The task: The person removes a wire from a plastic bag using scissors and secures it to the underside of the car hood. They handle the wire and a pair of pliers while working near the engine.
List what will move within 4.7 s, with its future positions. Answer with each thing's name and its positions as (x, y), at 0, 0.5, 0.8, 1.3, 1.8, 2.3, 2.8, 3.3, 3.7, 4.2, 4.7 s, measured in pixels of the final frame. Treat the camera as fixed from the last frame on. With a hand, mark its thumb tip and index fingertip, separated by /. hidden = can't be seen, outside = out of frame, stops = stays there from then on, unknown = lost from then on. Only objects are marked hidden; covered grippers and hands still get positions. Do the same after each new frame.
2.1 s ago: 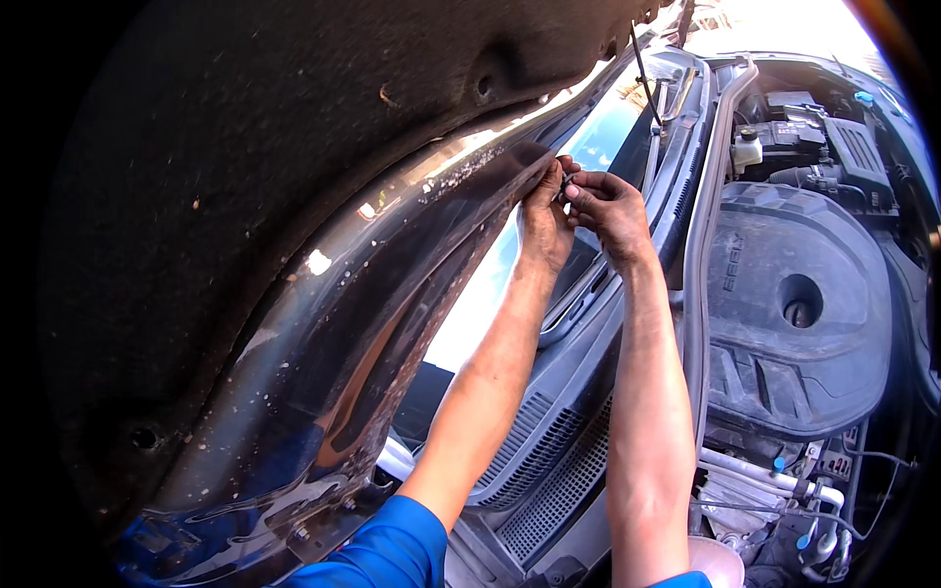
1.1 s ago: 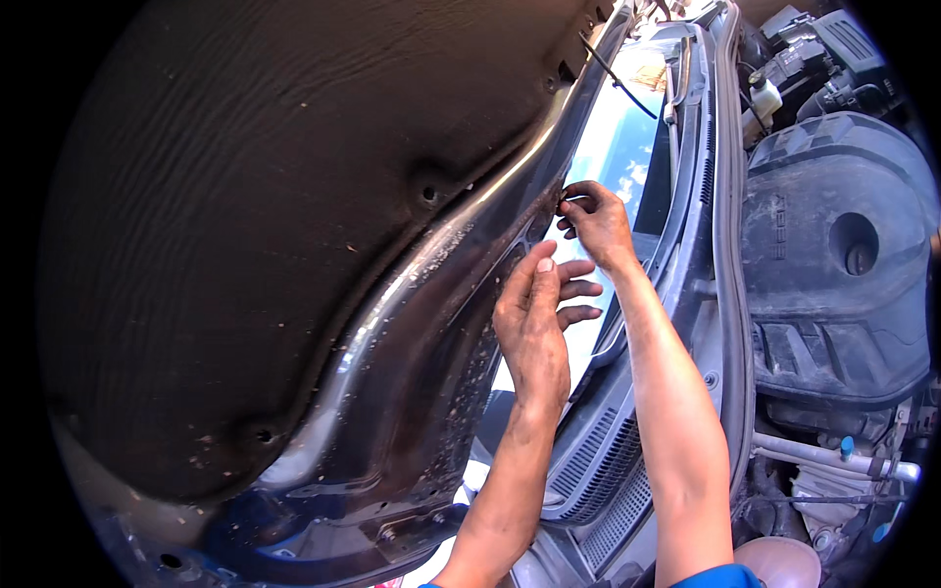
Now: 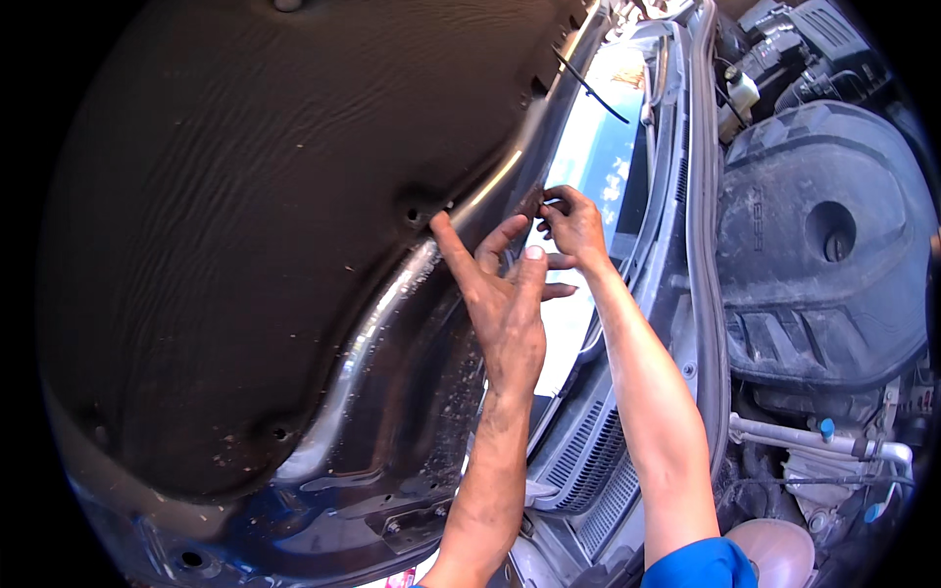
left hand: (536, 247)/(443, 220) (539, 351)/(526, 330) (557, 442)/(558, 430) (549, 520)/(553, 511) (536, 550)/(542, 538) (540, 548)/(545, 538) (545, 543)/(550, 536) (544, 546)/(550, 537) stops
right hand: (546, 207)/(541, 197) (539, 209)/(534, 197) (538, 210)/(535, 198) (539, 205)/(536, 194) (537, 201)/(540, 196) (539, 205)/(536, 202) (537, 204)/(536, 202) (539, 207)/(545, 210) (539, 203)/(540, 217) (531, 204)/(528, 219) (536, 203)/(531, 213)

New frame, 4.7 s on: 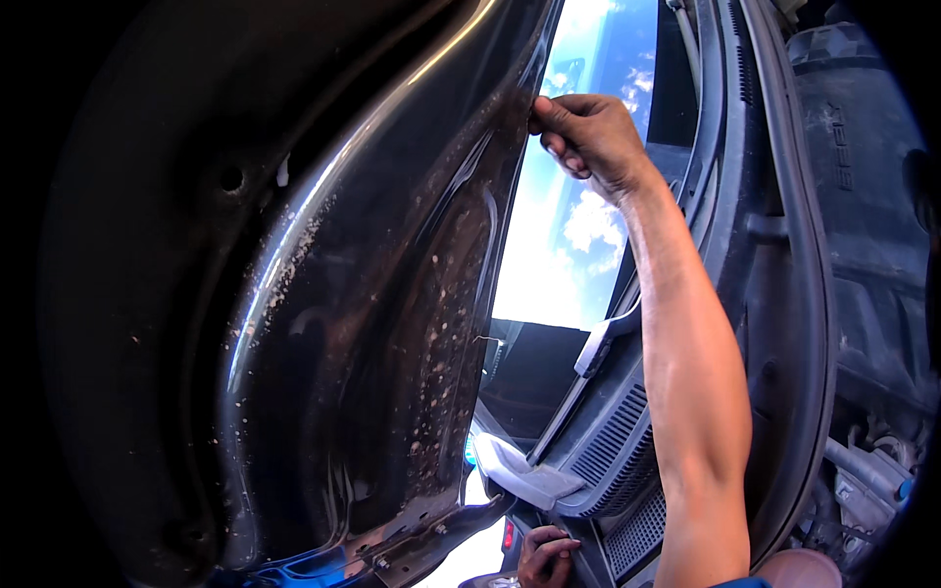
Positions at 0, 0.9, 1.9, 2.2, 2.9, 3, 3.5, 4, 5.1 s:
right hand: (532, 103)/(527, 120) (542, 120)/(528, 124) (544, 102)/(544, 104) (534, 110)/(538, 135) (537, 117)/(539, 113) (542, 117)/(538, 109) (535, 109)/(528, 100) (540, 113)/(540, 101) (534, 110)/(521, 113)

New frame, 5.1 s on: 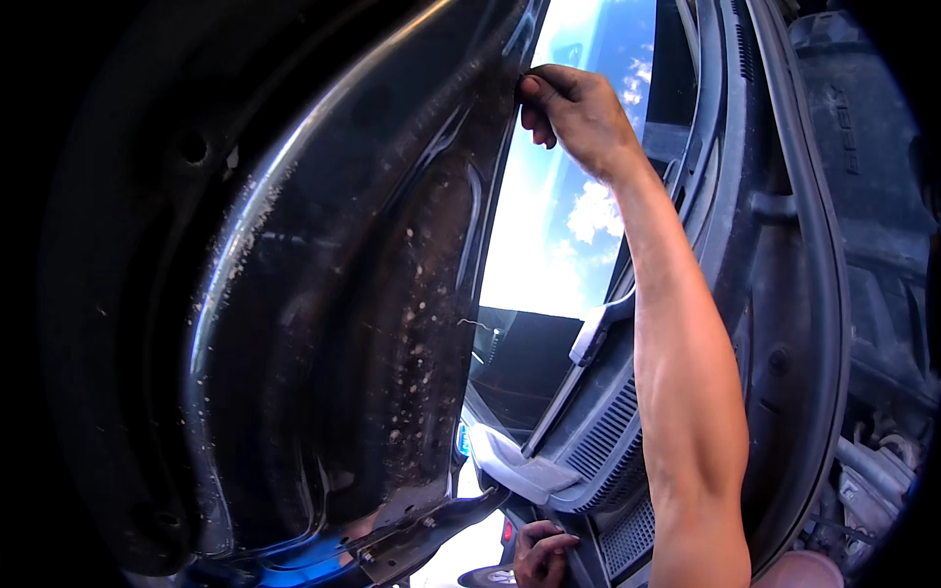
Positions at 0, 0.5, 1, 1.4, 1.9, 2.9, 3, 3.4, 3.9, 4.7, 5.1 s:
thin black hose with plastic connector: (520, 87) (523, 86) (524, 87) (522, 81) (519, 83) (534, 85) (548, 100) (551, 98) (549, 92) (555, 103) (566, 101)
right hand: (525, 85)/(512, 89) (529, 93)/(531, 96) (532, 89)/(519, 84) (529, 78)/(518, 79) (536, 87)/(516, 80) (549, 96)/(550, 89) (558, 103)/(561, 102) (564, 97)/(554, 96) (564, 83)/(551, 88) (545, 107)/(563, 106) (626, 137)/(628, 137)

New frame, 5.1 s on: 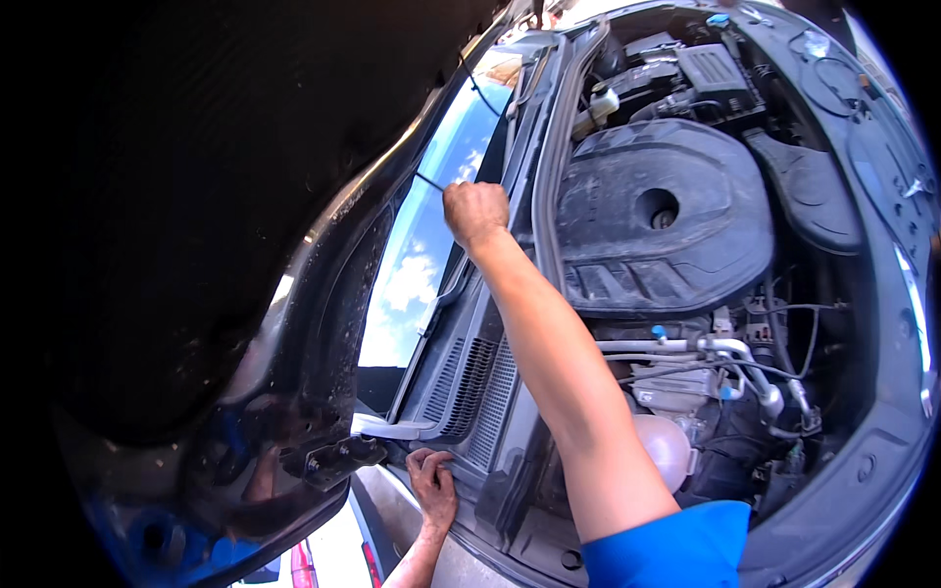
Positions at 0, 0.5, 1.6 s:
thin black hose with plastic connector: (434, 184) (431, 186) (534, 233)
right hand: (460, 205)/(461, 206) (433, 203)/(443, 192) (422, 241)/(438, 274)

